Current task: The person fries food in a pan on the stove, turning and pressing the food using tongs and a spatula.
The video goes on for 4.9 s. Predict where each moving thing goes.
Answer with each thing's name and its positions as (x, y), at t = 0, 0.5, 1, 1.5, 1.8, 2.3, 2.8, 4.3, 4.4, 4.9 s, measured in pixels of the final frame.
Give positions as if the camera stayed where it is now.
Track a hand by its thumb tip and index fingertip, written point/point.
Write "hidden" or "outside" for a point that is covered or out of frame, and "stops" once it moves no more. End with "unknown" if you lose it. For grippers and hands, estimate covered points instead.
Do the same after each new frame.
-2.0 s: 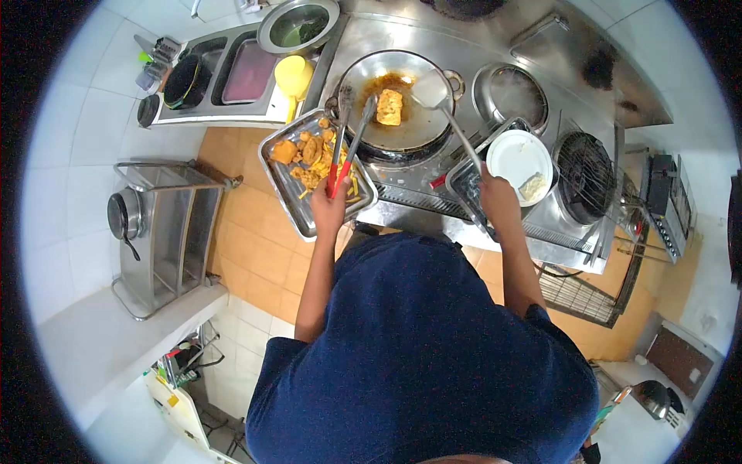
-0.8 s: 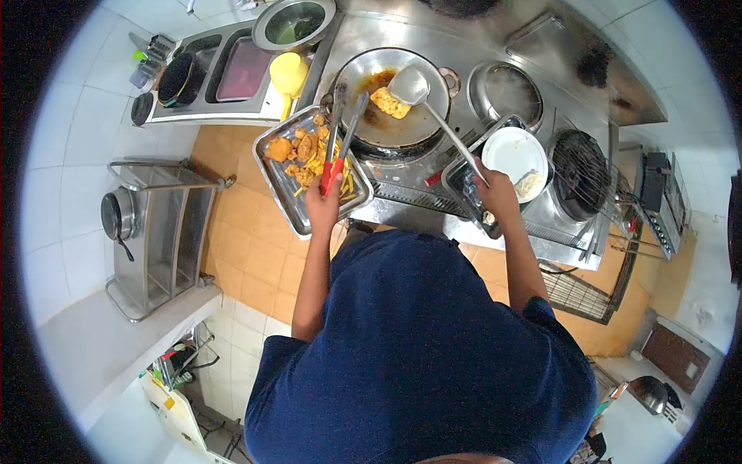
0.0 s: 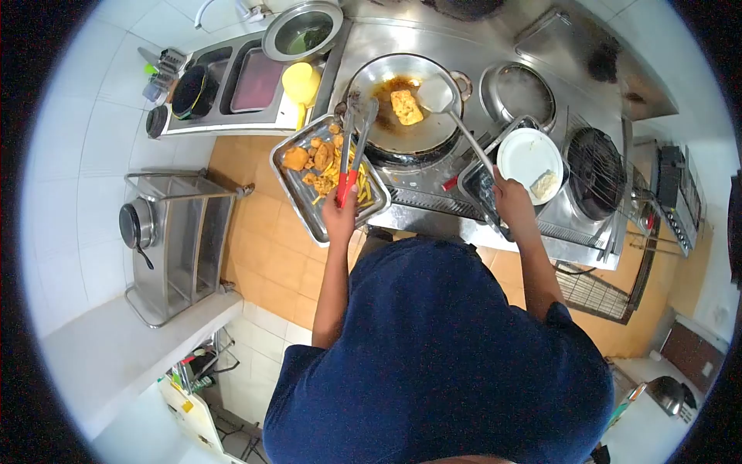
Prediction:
red-handled metal tongs: (354, 148) (352, 146) (354, 147) (351, 150) (357, 149) (367, 161) (314, 185) (337, 172) (345, 172) (367, 160)
long metal spatula: (470, 138) (474, 128) (461, 134) (473, 130) (466, 132) (440, 147) (436, 149) (418, 176) (417, 169) (428, 159)
left hand: (354, 187)/(350, 192) (353, 181)/(351, 186) (355, 182)/(349, 182) (355, 184)/(352, 186) (360, 184)/(354, 186) (367, 192)/(355, 186) (316, 216)/(306, 212) (322, 211)/(322, 205) (331, 210)/(331, 207) (356, 207)/(355, 208)
right hand: (495, 189)/(495, 169) (505, 179)/(502, 158) (498, 187)/(496, 165) (496, 182)/(496, 162) (492, 183)/(496, 161) (461, 195)/(463, 183) (449, 198)/(452, 185) (440, 204)/(421, 219) (436, 197)/(420, 217) (436, 210)/(435, 226)

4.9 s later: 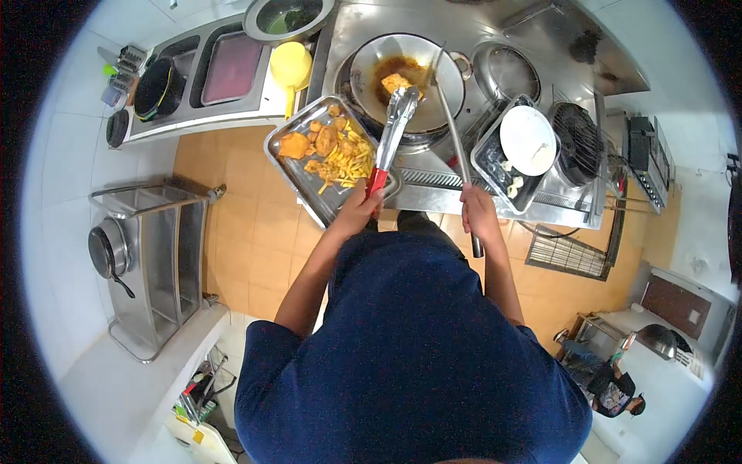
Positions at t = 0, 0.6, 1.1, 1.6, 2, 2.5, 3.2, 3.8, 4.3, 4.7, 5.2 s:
red-handled metal tongs: (390, 140) (406, 117) (403, 113) (391, 124) (387, 121) (386, 120) (384, 123) (382, 124) (381, 123) (382, 130) (394, 122)
long metal spatula: (454, 137) (474, 122) (487, 112) (463, 119) (457, 119) (468, 117) (470, 111) (467, 109) (466, 113) (472, 104) (472, 115)
golden battered food piece: (397, 85) (407, 87) (419, 86) (418, 86) (427, 85) (454, 80) stops
left hand: (383, 190)/(378, 192) (406, 154)/(387, 157) (401, 147)/(381, 144) (395, 154)/(375, 150) (389, 151)/(372, 147) (385, 152)/(370, 147) (384, 153)/(367, 148) (383, 155)/(364, 148) (385, 154)/(366, 152) (387, 162)/(366, 160) (391, 149)/(391, 159)
right hand: (467, 187)/(465, 202) (498, 173)/(509, 165) (509, 154)/(516, 147) (491, 165)/(497, 154) (490, 170)/(497, 159) (495, 161)/(501, 154) (496, 158)/(501, 151) (493, 158)/(499, 152) (486, 161)/(492, 158) (497, 158)/(502, 149) (495, 162)/(499, 152)

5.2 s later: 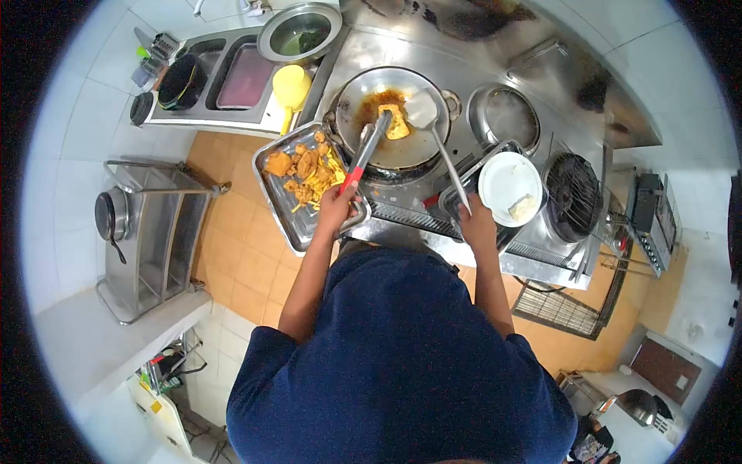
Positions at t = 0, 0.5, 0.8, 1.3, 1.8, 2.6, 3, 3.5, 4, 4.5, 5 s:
red-handled metal tongs: (363, 157) (359, 135) (353, 139) (353, 139) (352, 138) (352, 137) (354, 136) (358, 162) (368, 161) (373, 155) (373, 150)
long metal spatula: (445, 157) (439, 160) (440, 152) (444, 154) (440, 156) (448, 155) (447, 159) (450, 162) (454, 157) (459, 150) (454, 154)
left hand: (354, 182)/(355, 191) (350, 171)/(354, 179) (344, 171)/(347, 178) (343, 172)/(348, 180) (342, 173)/(347, 181) (341, 172)/(346, 181) (345, 172)/(349, 179) (353, 186)/(337, 188) (367, 187)/(350, 181) (361, 180)/(357, 177) (358, 181)/(356, 174)
right hand: (461, 207)/(469, 198) (455, 208)/(461, 199) (459, 206)/(466, 196) (463, 204)/(468, 191) (463, 209)/(468, 197) (469, 205)/(472, 194) (465, 204)/(470, 194) (476, 203)/(478, 193) (481, 194)/(483, 191) (488, 178)/(491, 175) (483, 191)/(484, 182)

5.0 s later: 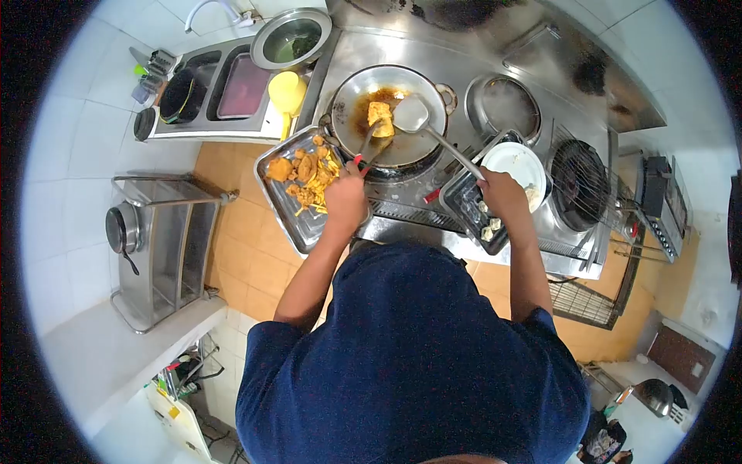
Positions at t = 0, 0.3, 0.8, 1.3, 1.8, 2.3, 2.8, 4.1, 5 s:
red-handled metal tongs: (368, 150) (360, 157) (346, 174) (348, 158) (324, 151) (294, 140) (296, 144) (364, 152) (365, 149)
long metal spatula: (450, 147) (463, 146) (434, 145) (407, 162) (418, 164) (391, 173) (405, 168) (415, 160) (421, 163)
golden battered food piece: (380, 119) (382, 121) (368, 108) (366, 96) (377, 98) (336, 122) (340, 131) hidden (386, 120)
left hand: (355, 182)/(352, 175) (351, 181)/(344, 175) (343, 192)/(328, 182) (344, 184)/(332, 180) (320, 184)/(323, 186) (290, 179)/(297, 178) (295, 182)/(300, 180) (356, 181)/(346, 182) (360, 177)/(345, 176)
right hand: (481, 183)/(482, 174) (503, 164)/(502, 160) (469, 171)/(470, 168) (428, 188)/(420, 189) (427, 212)/(424, 201) (412, 236)/(417, 209) (430, 230)/(433, 203) (433, 210)/(435, 189) (437, 213)/(439, 191)

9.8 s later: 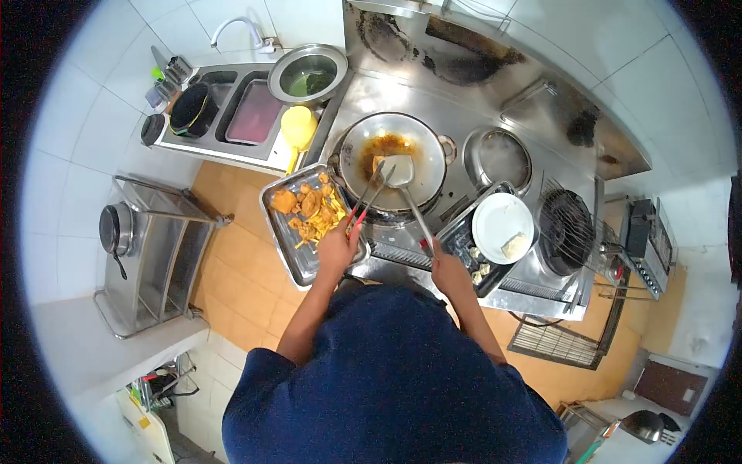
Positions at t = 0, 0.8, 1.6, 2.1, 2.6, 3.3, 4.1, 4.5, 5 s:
long metal spatula: (417, 212) (421, 217) (418, 208) (420, 216) (423, 207) (444, 210) (435, 204) (436, 205) (423, 211)
left hand: (360, 229)/(349, 223) (359, 221)/(347, 211) (358, 224)/(345, 213) (357, 223)/(344, 210) (358, 224)/(344, 213) (352, 223)/(337, 213) stops
right hand: (432, 262)/(437, 239) (439, 262)/(439, 239) (435, 255)/(436, 235) (438, 259)/(438, 239) (441, 251)/(442, 229) (469, 258)/(469, 235) (451, 253)/(453, 234) (453, 254)/(455, 234) (441, 256)/(443, 235)

